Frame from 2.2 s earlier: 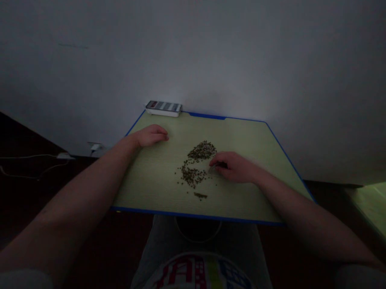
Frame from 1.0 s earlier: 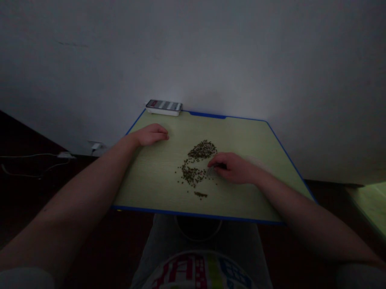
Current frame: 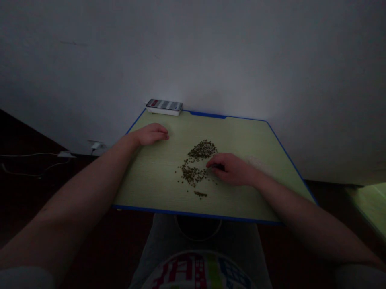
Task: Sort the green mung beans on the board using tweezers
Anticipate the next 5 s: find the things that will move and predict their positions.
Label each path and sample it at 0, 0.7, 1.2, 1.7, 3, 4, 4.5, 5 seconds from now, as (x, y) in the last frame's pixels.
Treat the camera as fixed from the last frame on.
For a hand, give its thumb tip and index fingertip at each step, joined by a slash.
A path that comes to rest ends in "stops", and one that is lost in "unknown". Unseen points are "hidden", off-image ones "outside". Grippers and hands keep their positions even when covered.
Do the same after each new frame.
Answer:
clear plastic scraper: (210, 171) (209, 172) (208, 171) (210, 175) (207, 175) stops
right hand: (215, 169)/(207, 169) (216, 171)/(206, 171) (212, 170)/(204, 171) (216, 173)/(206, 173) (213, 173)/(204, 173) (211, 172)/(202, 173) (209, 174)/(200, 175) (212, 172)/(204, 172)

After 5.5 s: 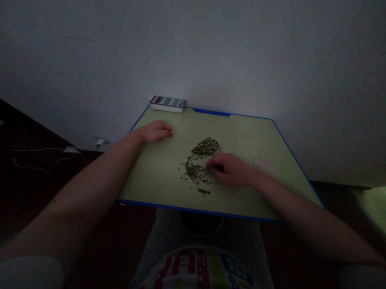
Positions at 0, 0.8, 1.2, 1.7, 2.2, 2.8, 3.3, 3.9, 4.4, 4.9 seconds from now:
clear plastic scraper: (209, 172) (207, 172) (207, 169) (207, 172) (208, 169) (206, 172) (205, 175) (208, 179) (205, 186) (201, 199)
right hand: (215, 170)/(206, 170) (212, 170)/(204, 169) (213, 167)/(204, 167) (213, 170)/(204, 171) (213, 168)/(205, 167) (211, 170)/(202, 170) (211, 173)/(202, 174) (213, 177)/(205, 178) (209, 185)/(202, 186) (206, 199)/(200, 201)

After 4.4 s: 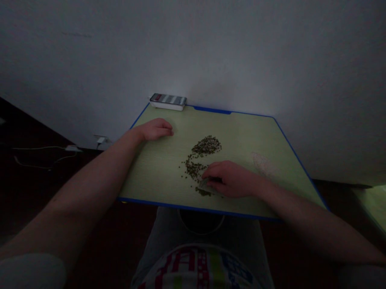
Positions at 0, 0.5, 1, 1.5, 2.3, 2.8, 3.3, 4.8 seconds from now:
clear plastic scraper: (206, 185) (202, 197) (201, 201) (206, 200) (205, 185) (191, 188) (199, 201) (210, 202)
right hand: (210, 183)/(203, 184) (207, 197)/(200, 200) (205, 200)/(196, 201) (210, 199)/(202, 202) (209, 184)/(202, 184) (193, 185)/(186, 188) (201, 199)/(194, 203) (226, 212)/(214, 206)

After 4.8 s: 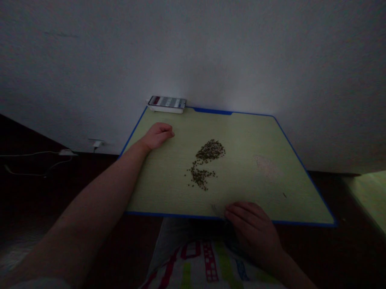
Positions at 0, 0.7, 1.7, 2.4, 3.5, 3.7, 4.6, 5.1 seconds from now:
clear plastic scraper: (220, 211) (213, 194) (216, 194) (212, 192) (210, 192) (209, 193) (215, 192) (210, 195)
right hand: (236, 220)/(224, 215) (230, 199)/(217, 196) (229, 202)/(217, 195) (226, 199)/(214, 194) (222, 199)/(214, 194) (223, 199)/(214, 195) (229, 201)/(220, 196) (222, 202)/(212, 197)

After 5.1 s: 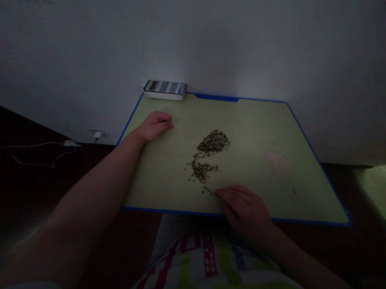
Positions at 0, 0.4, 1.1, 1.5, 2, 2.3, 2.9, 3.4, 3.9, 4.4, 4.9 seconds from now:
clear plastic scraper: (212, 192) (217, 184) (211, 186) (208, 190) (210, 186) (208, 188) (209, 184) (207, 182) (204, 182) (203, 180) (200, 180)
right hand: (225, 200)/(214, 194) (232, 195)/(221, 189) (226, 195)/(214, 189) (221, 198)/(210, 193) (223, 195)/(213, 190) (221, 197)/(212, 191) (218, 191)/(211, 186) (216, 188)/(209, 184) (213, 186)/(205, 183) (211, 184)/(203, 181) (207, 182)/(199, 180)

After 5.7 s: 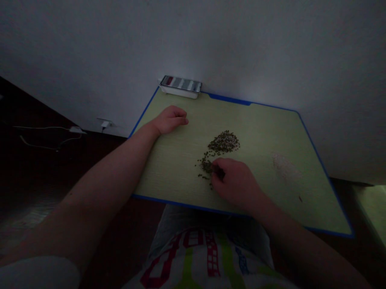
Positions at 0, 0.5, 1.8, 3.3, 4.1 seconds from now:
clear plastic scraper: (209, 169) (198, 169) (192, 197) (200, 200) (223, 207)
right hand: (216, 174)/(214, 174) (209, 171)/(205, 173) (198, 188)/(192, 197) (208, 194)/(197, 195) (233, 205)/(222, 206)

